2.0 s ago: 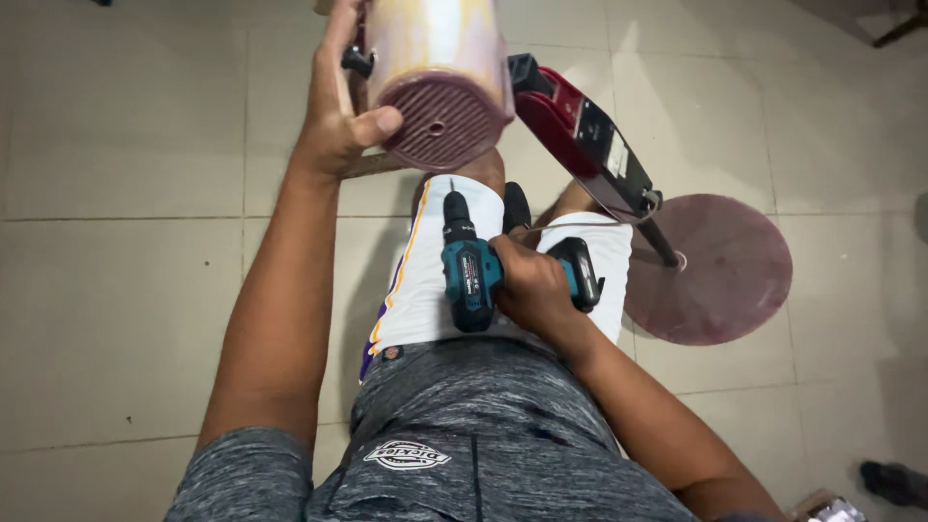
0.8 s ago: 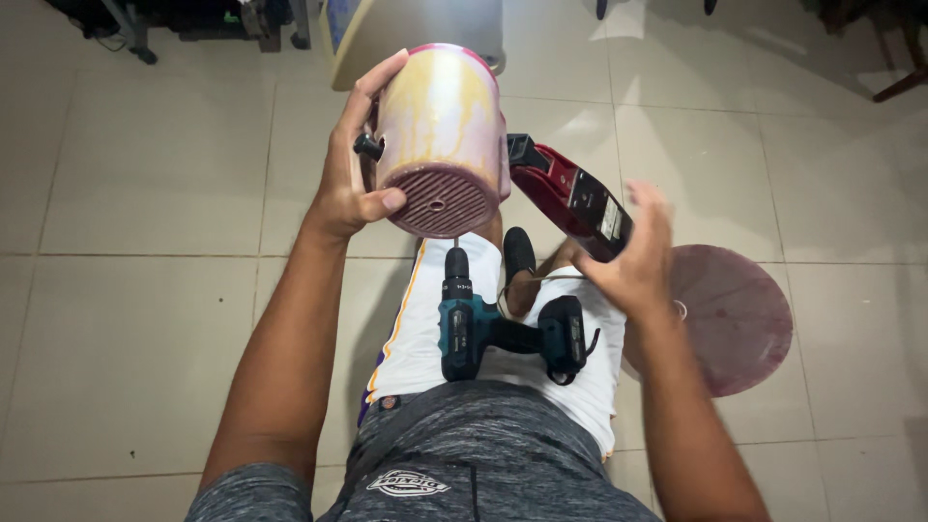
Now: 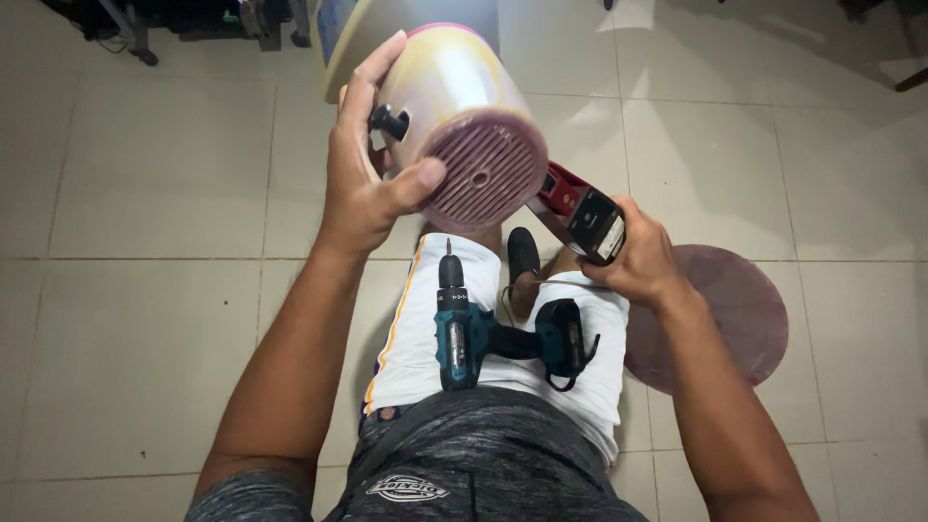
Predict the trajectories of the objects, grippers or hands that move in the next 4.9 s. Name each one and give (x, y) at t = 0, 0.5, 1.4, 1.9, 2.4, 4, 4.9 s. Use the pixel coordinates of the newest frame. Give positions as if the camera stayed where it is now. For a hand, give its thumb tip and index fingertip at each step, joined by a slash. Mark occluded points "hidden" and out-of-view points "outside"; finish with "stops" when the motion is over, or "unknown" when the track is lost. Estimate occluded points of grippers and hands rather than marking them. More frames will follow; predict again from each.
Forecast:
maroon pedestal fan without blades: (554, 193) (582, 183) (654, 138) (647, 125) (676, 105) (728, 70) (701, 76)
teal and black cordless drill: (461, 339) (461, 339) (461, 339) (461, 339) (461, 339) (461, 339) (696, 227)
left hand: (434, 173)/(399, 43) (522, 116)/outside (751, 31)/outside (776, 44)/outside (752, 37)/outside (735, 23)/outside (652, 66)/(646, 49)
right hand: (583, 261)/(598, 202) (580, 239)/(612, 192) (610, 190)/(653, 140) (593, 177)/(636, 122) (613, 170)/(643, 100) (580, 205)/(605, 161) (650, 232)/(691, 209)

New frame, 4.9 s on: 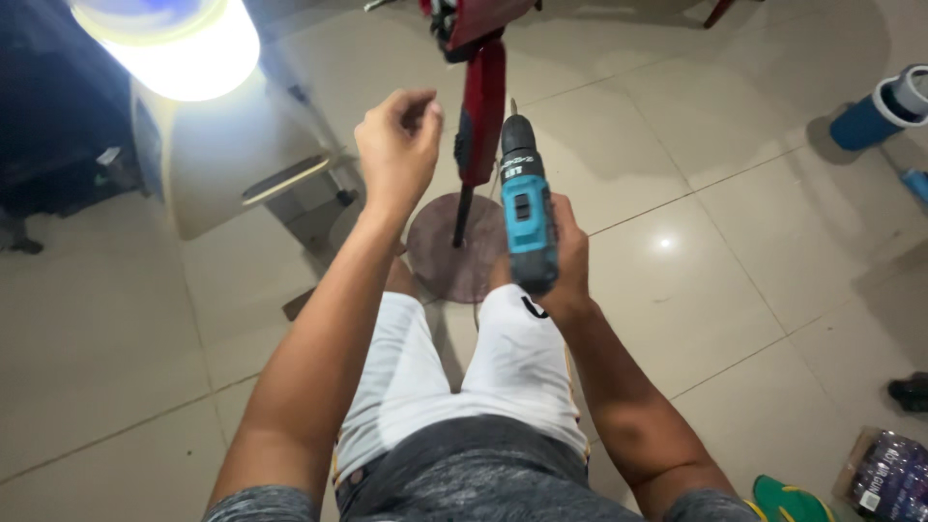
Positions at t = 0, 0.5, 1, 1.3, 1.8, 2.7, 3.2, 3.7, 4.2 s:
maroon pedestal fan without blades: (483, 94) (426, 73) (435, 143) (432, 185) (439, 185) (448, 215) stops
teal and black cordless drill: (528, 218) (488, 188) (530, 261) (483, 343) (460, 402) (489, 375) (476, 354) stops
left hand: (440, 104)/(431, 91) (444, 79)/(411, 64) (445, 166)/(456, 140) (432, 213)/(453, 188) (437, 208)/(457, 131) (479, 183)/(425, 50) (476, 182)/(433, 47) (475, 182)/(426, 42) (475, 183)/(425, 44)
right hand: (504, 234)/(525, 201) (470, 205)/(488, 185) (500, 259)/(510, 241) (470, 325)/(480, 303) (461, 361)/(473, 354) (478, 347)/(480, 350) (471, 329)/(482, 321) (472, 324)/(484, 320) (473, 321)/(483, 325)

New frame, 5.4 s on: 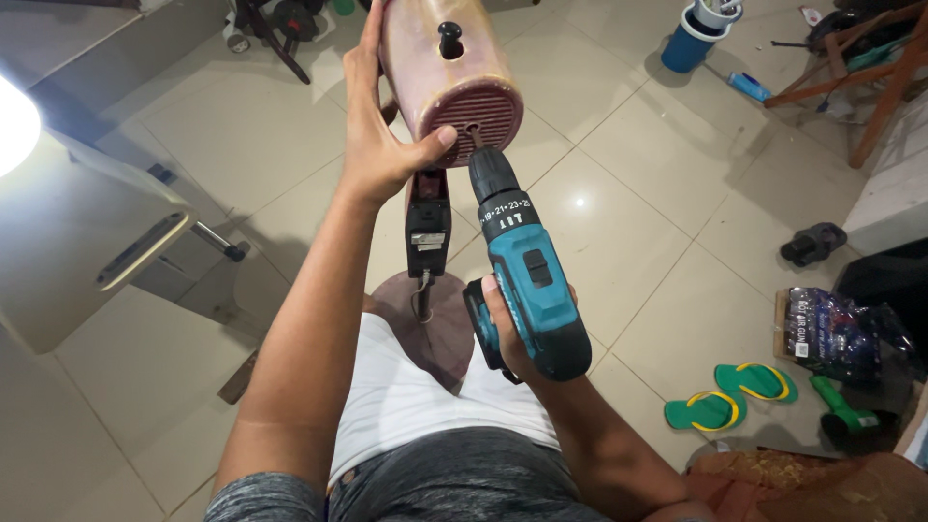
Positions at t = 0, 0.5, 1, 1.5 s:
teal and black cordless drill: (531, 277) (526, 274) (509, 285) (518, 281)
right hand: (489, 280)/(497, 283) (484, 278)/(492, 285) (482, 282)/(495, 266) (482, 277)/(498, 255)

